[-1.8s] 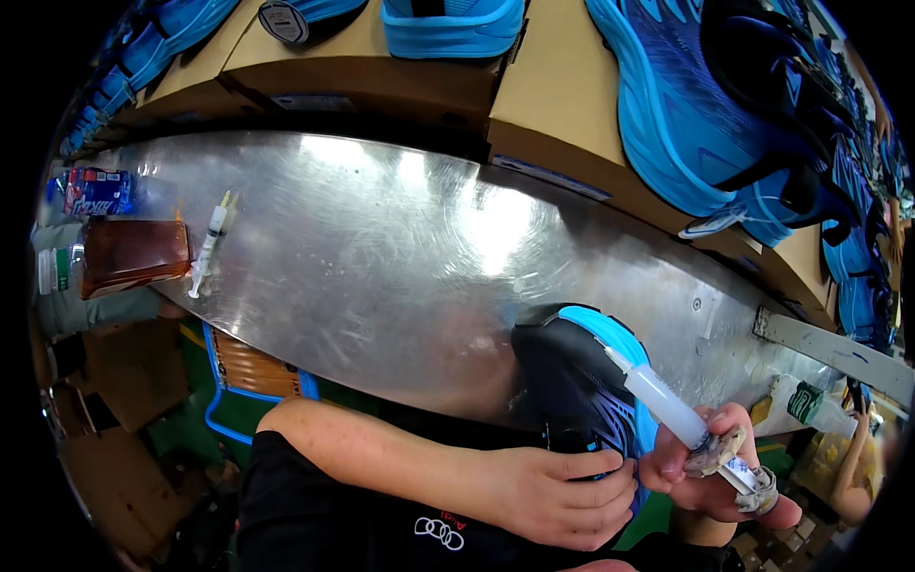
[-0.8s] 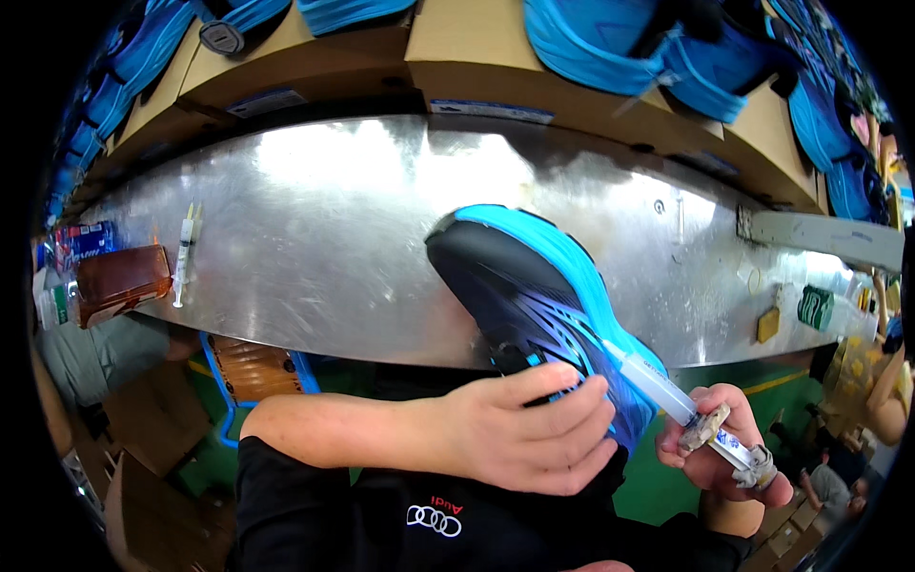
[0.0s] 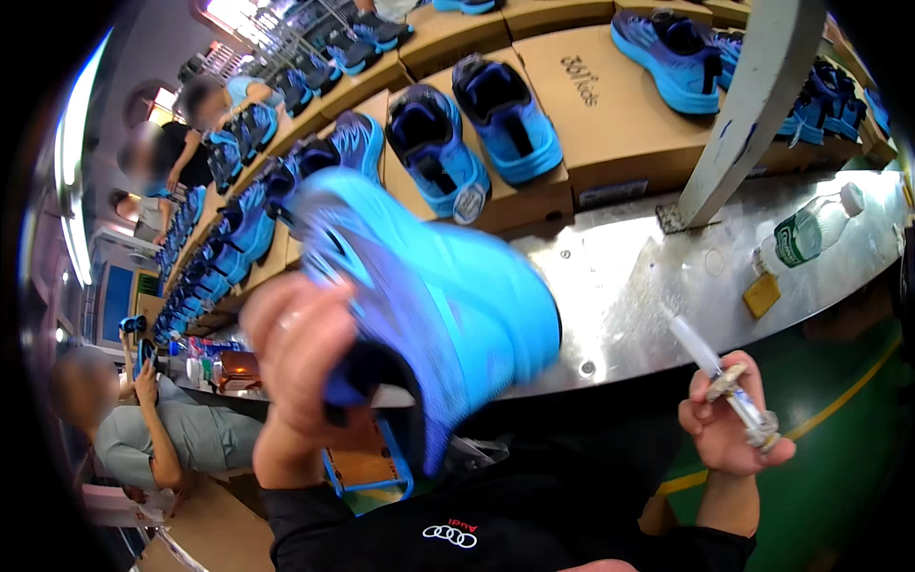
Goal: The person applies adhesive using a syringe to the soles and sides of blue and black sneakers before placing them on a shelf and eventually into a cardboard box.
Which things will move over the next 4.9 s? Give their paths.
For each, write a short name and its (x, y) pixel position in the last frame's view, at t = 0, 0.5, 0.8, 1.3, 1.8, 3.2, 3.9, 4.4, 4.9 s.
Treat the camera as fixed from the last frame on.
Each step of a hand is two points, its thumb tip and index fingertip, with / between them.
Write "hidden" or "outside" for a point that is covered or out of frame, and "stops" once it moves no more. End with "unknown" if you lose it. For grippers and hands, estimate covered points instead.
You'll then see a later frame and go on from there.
adhesive syringe with tape-wrapped grips: (718, 376) (698, 397) (674, 399) (658, 377) (675, 401) (526, 367) (591, 429) (628, 476) (705, 381)
blue and black sneaker with tag: (422, 307) (643, 65) (637, 105) stops
blue and black sneaker with tag: (436, 146) (436, 146) (450, 157) (438, 328) (464, 354) (549, 388) (535, 391) (510, 399) (466, 198)
left hand: (378, 362)/(340, 314) (571, 56)/(585, 13) (435, 119)/(414, 107) (403, 393)/(374, 348) (423, 430)/(433, 362) (513, 451)/(516, 452) (511, 450)/(507, 452) (496, 442)/(498, 448) (340, 217)/(366, 155)
right hand: (799, 457)/(724, 353) (741, 474)/(694, 376) (661, 499)/(669, 392) (646, 459)/(647, 385) (646, 486)/(672, 389) (626, 403)/(514, 351) (700, 498)/(600, 413) (722, 543)/(636, 466) (786, 430)/(707, 357)

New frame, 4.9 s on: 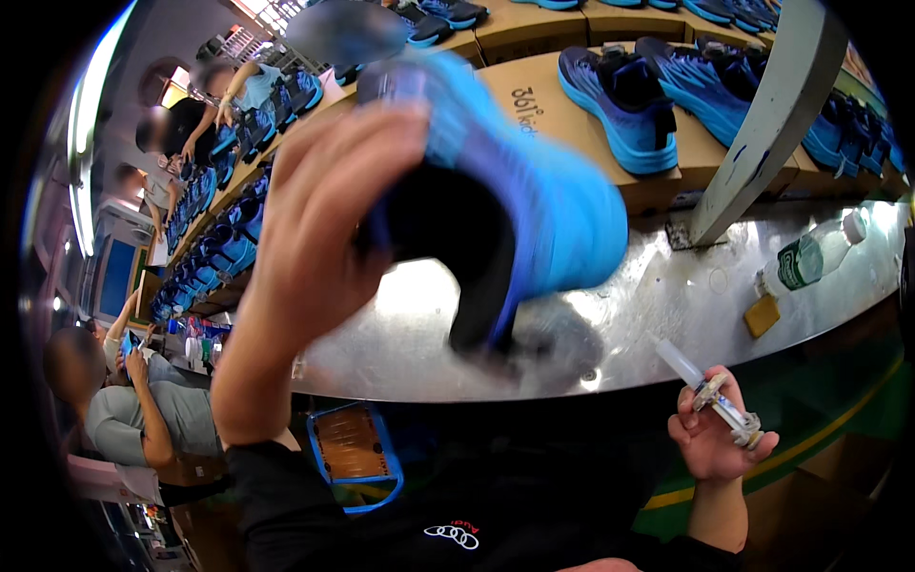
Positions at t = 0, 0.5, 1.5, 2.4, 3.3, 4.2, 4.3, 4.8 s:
adhesive syringe with tape-wrapped grips: (706, 390) (698, 383) hidden (555, 389) (561, 396) (656, 461) (655, 442) (472, 339)
blue and black sneaker with tag: (486, 200) (680, 94) stops
blue and black sneaker: hidden (439, 141) (497, 304) (539, 393) (539, 394) (530, 394) (542, 395) (550, 390)
left hand: (378, 200)/(423, 140) (459, 102)/(422, 79) (468, 355)/(478, 324) (513, 452)/(529, 440) (509, 454)/(526, 439) (498, 432)/(518, 431) (505, 437)/(526, 434) (517, 463)/(527, 443)
right hand: (782, 439)/(709, 368) (770, 436)/(704, 366) (707, 433)/(739, 344) (672, 448)/(551, 370) (635, 477)/(567, 384) (727, 551)/(666, 451) (655, 529)/(672, 429) (485, 473)/(441, 341)

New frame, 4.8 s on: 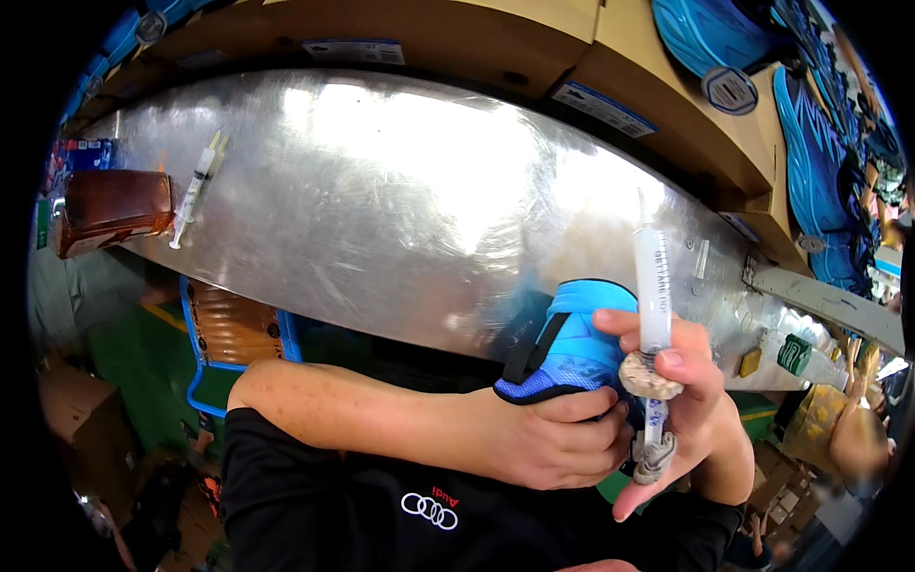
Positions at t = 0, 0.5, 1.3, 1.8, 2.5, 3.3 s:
adhesive syringe with tape-wrapped grips: (655, 343) (684, 337) (656, 395) (658, 419) (685, 399) (707, 287)
blue and black sneaker: (579, 350) (599, 287) (560, 178) (682, 26) (685, 37) (685, 37)
left hand: (584, 465)/(609, 449) (579, 438)/(600, 433) (548, 492)/(647, 488) (854, 147)/(840, 98) (722, 362)/(716, 379) (728, 270)/(717, 295)
right hand: (610, 511)/(657, 359) (615, 438)/(685, 308) (615, 418)/(677, 367) (614, 441)/(683, 395) (618, 429)/(699, 401) unknown

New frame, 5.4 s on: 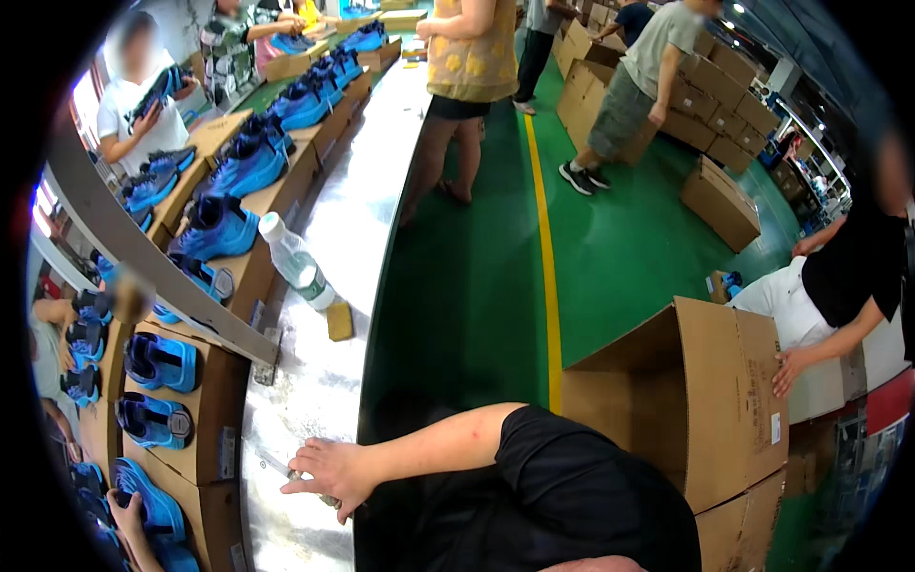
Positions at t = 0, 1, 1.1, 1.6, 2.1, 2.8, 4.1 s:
adhesive syringe with tape-wrapped grips: (312, 486) (403, 485) (381, 498) (369, 500) (362, 499) (889, 296) (370, 476)
blue and black sneaker: (150, 500) (164, 500) (220, 520) (255, 536) (261, 536) (251, 511) (279, 549)
left hand: (135, 488)/(119, 479) outside/(147, 557) outside/(197, 565) outside outside outside/(242, 564) outside
right hand: (350, 517)/(288, 484) (421, 529)/(368, 471) (400, 540)/(350, 485) (399, 550)/(335, 479) (389, 544)/(333, 480) (746, 447)/(890, 206) (416, 540)/(360, 464)

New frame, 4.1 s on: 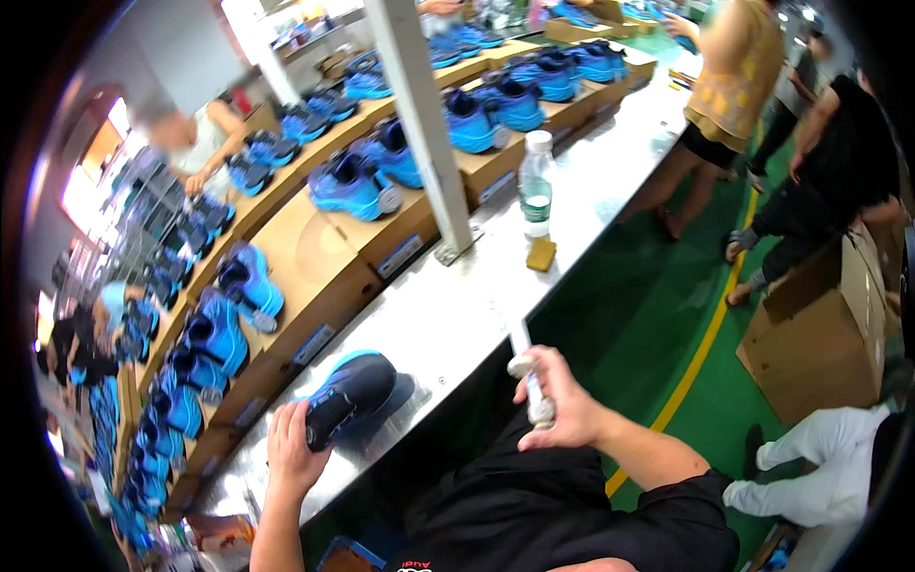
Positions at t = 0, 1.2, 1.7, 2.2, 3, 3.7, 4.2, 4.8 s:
adhesive syringe with tape-wrapped grips: (525, 365) (422, 377) (413, 390) (383, 393) (394, 397) (492, 391) (527, 391) (370, 433)
blue and black sneaker: (347, 399) (398, 438) (389, 436) (413, 428) (416, 432) (405, 438) (404, 432) (387, 419)
left hand: (323, 443)/(304, 402) (375, 476)/(380, 456) (374, 472)/(383, 451) (397, 468)/(397, 450) (395, 469)/(394, 450) (394, 465)/(405, 452) (391, 466)/(398, 447) (375, 473)/(355, 437)
right hand: (517, 451)/(520, 351) (524, 442)/(427, 361) (524, 415)/(406, 378) (396, 364)/(371, 375) (401, 355)/(384, 385) (569, 316)/(489, 374) (625, 356)/(534, 388) (538, 528)/(361, 422)

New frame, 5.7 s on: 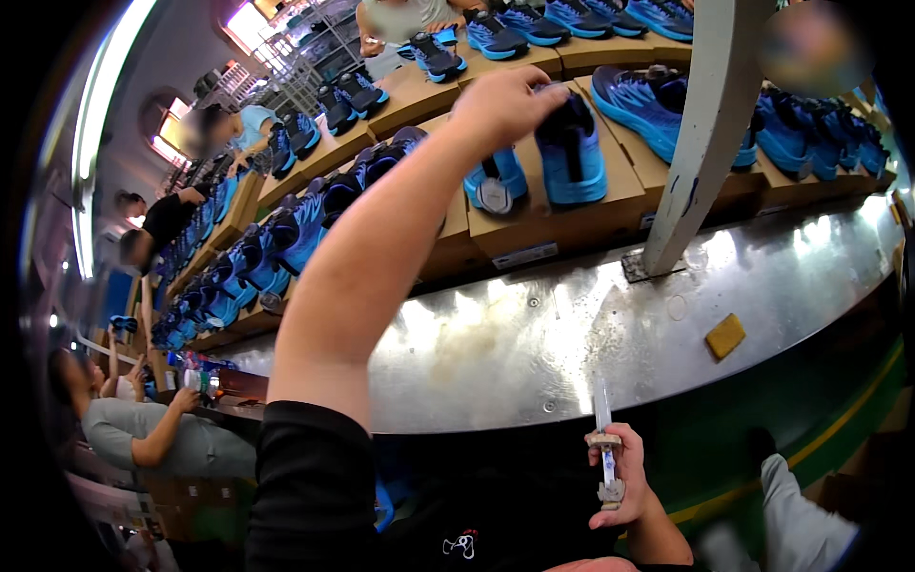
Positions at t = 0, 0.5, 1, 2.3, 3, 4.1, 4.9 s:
adhesive syringe with tape-wrapped grips: (605, 436) (592, 452) (613, 438) (505, 404) (490, 384) (642, 424) (624, 439)
blue and black sneaker with tag: (493, 174) (460, 158) (429, 408) (493, 395) (507, 399) (576, 138) (630, 144)
blue and black sneaker: (399, 218) (399, 218) (399, 218) (399, 218) (399, 218) (399, 218) (453, 352)
left hand: (564, 96)/(545, 92) (434, 123)/(431, 110) (405, 449)/(372, 407) (452, 466)/(448, 412) (451, 472)/(454, 422) (564, 92)/(551, 82) (374, 416)/(377, 403)
right hand: (582, 533)/(607, 425) (568, 540)/(585, 434) (597, 544)/(618, 427) (539, 510)/(501, 387) (512, 468)/(494, 374) (680, 516)/(645, 407) (614, 516)/(615, 417)

